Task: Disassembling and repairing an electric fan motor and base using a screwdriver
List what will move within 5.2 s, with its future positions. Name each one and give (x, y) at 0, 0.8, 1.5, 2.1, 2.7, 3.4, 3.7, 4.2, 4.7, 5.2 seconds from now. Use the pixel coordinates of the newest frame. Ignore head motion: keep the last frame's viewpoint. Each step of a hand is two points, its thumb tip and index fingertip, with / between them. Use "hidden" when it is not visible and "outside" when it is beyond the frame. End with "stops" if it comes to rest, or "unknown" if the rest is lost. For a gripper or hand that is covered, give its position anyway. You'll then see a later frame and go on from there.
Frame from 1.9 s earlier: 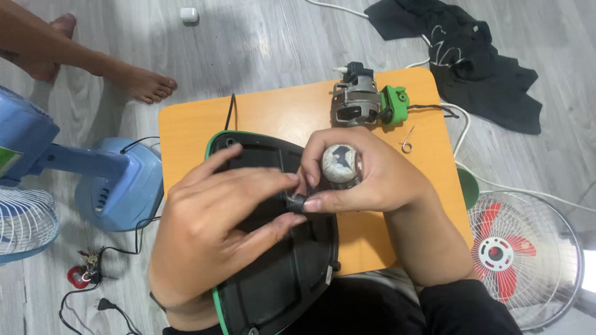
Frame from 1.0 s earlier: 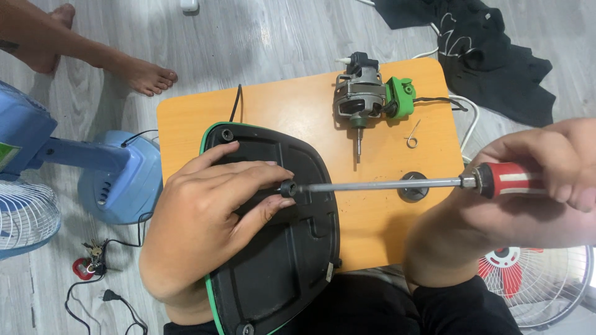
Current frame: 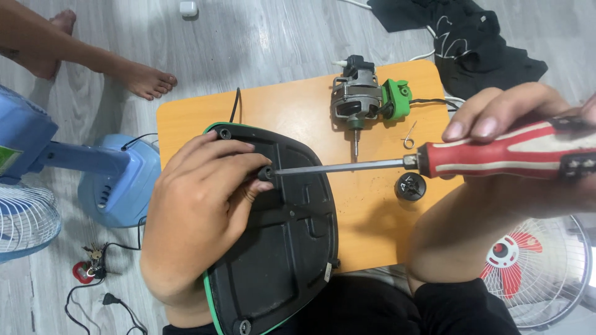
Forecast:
screwdriver with stars-and-stripes handle: (428, 160) (415, 120) (420, 99) (402, 97) (417, 92) (426, 105) (429, 129) (424, 170) (420, 198) (414, 167)
small black rubber foot with screw: (266, 173) (250, 162) (265, 176) (259, 170) (269, 165) (267, 170) (266, 172) (268, 178) (269, 181) (274, 189)
left hand: (260, 184)/(261, 165) (252, 175)/(250, 153) (275, 196)/(270, 172) (266, 184)/(268, 163) (271, 194)/(265, 140) (257, 183)/(266, 158) (255, 184)/(266, 160) (255, 190)/(264, 169) (257, 191)/(268, 171) (273, 204)/(279, 166)
right hand: outside/(577, 110) (547, 125)/(542, 53) (528, 109)/(535, 46) (504, 106)/(515, 51) (509, 91)/(529, 36) (517, 101)/(547, 52) (523, 116)/(558, 75) (515, 204)/(541, 153) (484, 234)/(519, 185) (485, 167)/(529, 130)

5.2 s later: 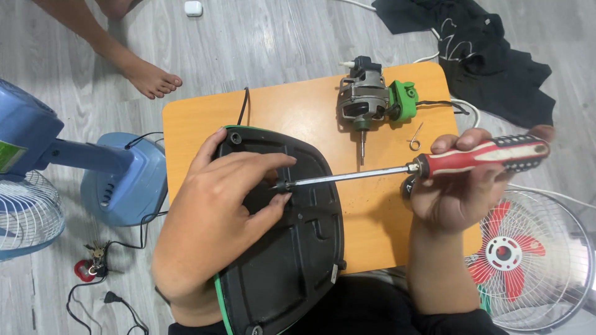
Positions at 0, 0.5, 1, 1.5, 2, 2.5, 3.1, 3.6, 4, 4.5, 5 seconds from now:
screwdriver with stars-and-stripes handle: (421, 167) (438, 162) (420, 156) (417, 158) (417, 159) stops
small black rubber foot with screw: (281, 187) (325, 175) (326, 163) (325, 163) (324, 164) (323, 165) stops
left hand: (281, 201)/(288, 164) (273, 205)/(267, 142) (225, 200)/(242, 152) (226, 195)/(246, 151) (226, 196)/(248, 152) (227, 196)/(249, 152) (223, 196)/(248, 152) (223, 196)/(251, 157) stops
right hand: (493, 167)/(537, 131) (494, 158)/(525, 135) (462, 145)/(506, 129) (459, 147)/(501, 132) (458, 150)/(501, 133) (458, 163)/(513, 137) (465, 162)/(521, 141) (467, 165)/(512, 139) (474, 170)/(513, 136) (478, 162)/(507, 140) (478, 166)/(521, 137)

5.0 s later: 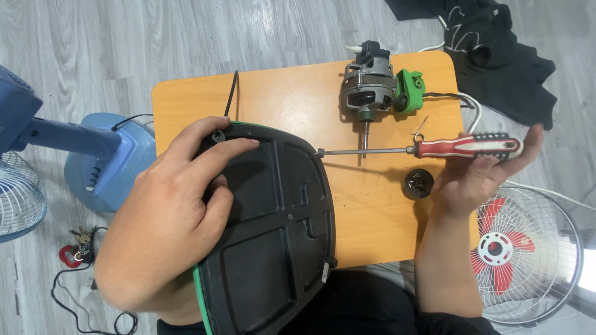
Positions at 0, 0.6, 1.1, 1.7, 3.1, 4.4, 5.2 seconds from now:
screwdriver with stars-and-stripes handle: (419, 150) (417, 146) (417, 147) (418, 153) (418, 151) (420, 153) (415, 136)
left hand: (214, 187)/(249, 145) (213, 187)/(248, 147) (214, 186)/(249, 146) (215, 187)/(252, 145) (214, 190)/(253, 148) (216, 193)/(255, 149) (212, 197)/(253, 156)
right hand: (489, 161)/(536, 132) (496, 156)/(526, 121) (497, 150)/(529, 121) (507, 163)/(507, 141) (499, 161)/(518, 129) (488, 166)/(501, 139) (474, 135)/(510, 105)

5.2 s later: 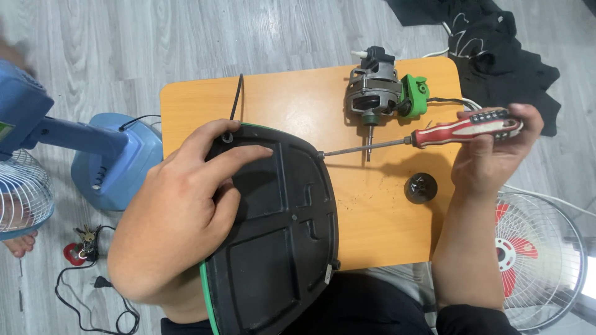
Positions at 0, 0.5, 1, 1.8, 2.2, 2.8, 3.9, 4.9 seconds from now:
green fan base with black underside: (270, 226) (264, 226) (263, 220) (259, 223) (266, 221) (266, 217) (262, 209) (261, 209)
left hand: (220, 191)/(261, 152) (273, 212)/(296, 201) (262, 319)/(317, 303) outside/(329, 324) (240, 310)/(276, 238) (223, 173)/(228, 104) (219, 158)/(245, 97) (220, 156)/(246, 96)
right hand: (479, 138)/(515, 109) (472, 142)/(520, 116) (477, 138)/(509, 123) (479, 137)/(510, 124) (478, 139)/(508, 123) (483, 146)/(535, 118) (493, 149)/(524, 114) (487, 128)/(508, 115)

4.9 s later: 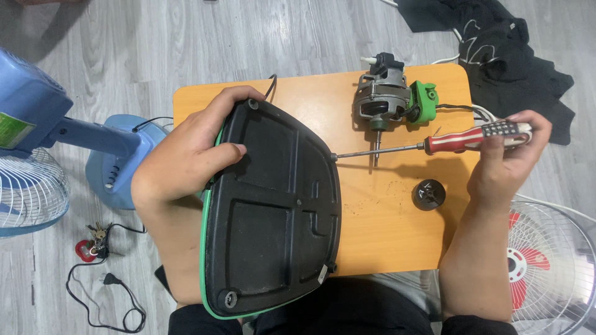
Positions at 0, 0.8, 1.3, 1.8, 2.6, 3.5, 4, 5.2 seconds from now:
right hand: (492, 131)/(513, 118) (484, 129)/(510, 127) (481, 145)/(521, 127) (492, 153)/(543, 121) (495, 142)/(524, 137) (494, 135)/(514, 123) (488, 142)/(521, 117) (460, 163)/(510, 115)

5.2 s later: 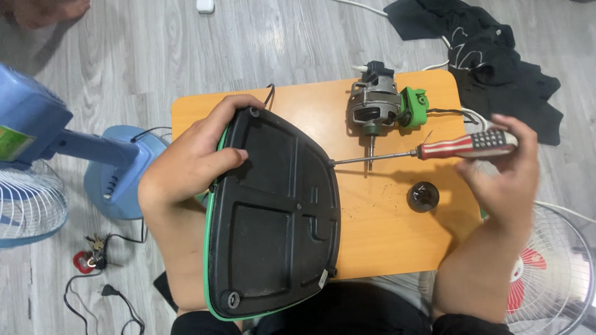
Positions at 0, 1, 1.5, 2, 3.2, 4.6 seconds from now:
right hand: (451, 165)/(496, 118) (461, 150)/(455, 126) (449, 164)/(469, 161) (471, 159)/(462, 125) (476, 111)/(479, 119) (469, 123)/(487, 114)

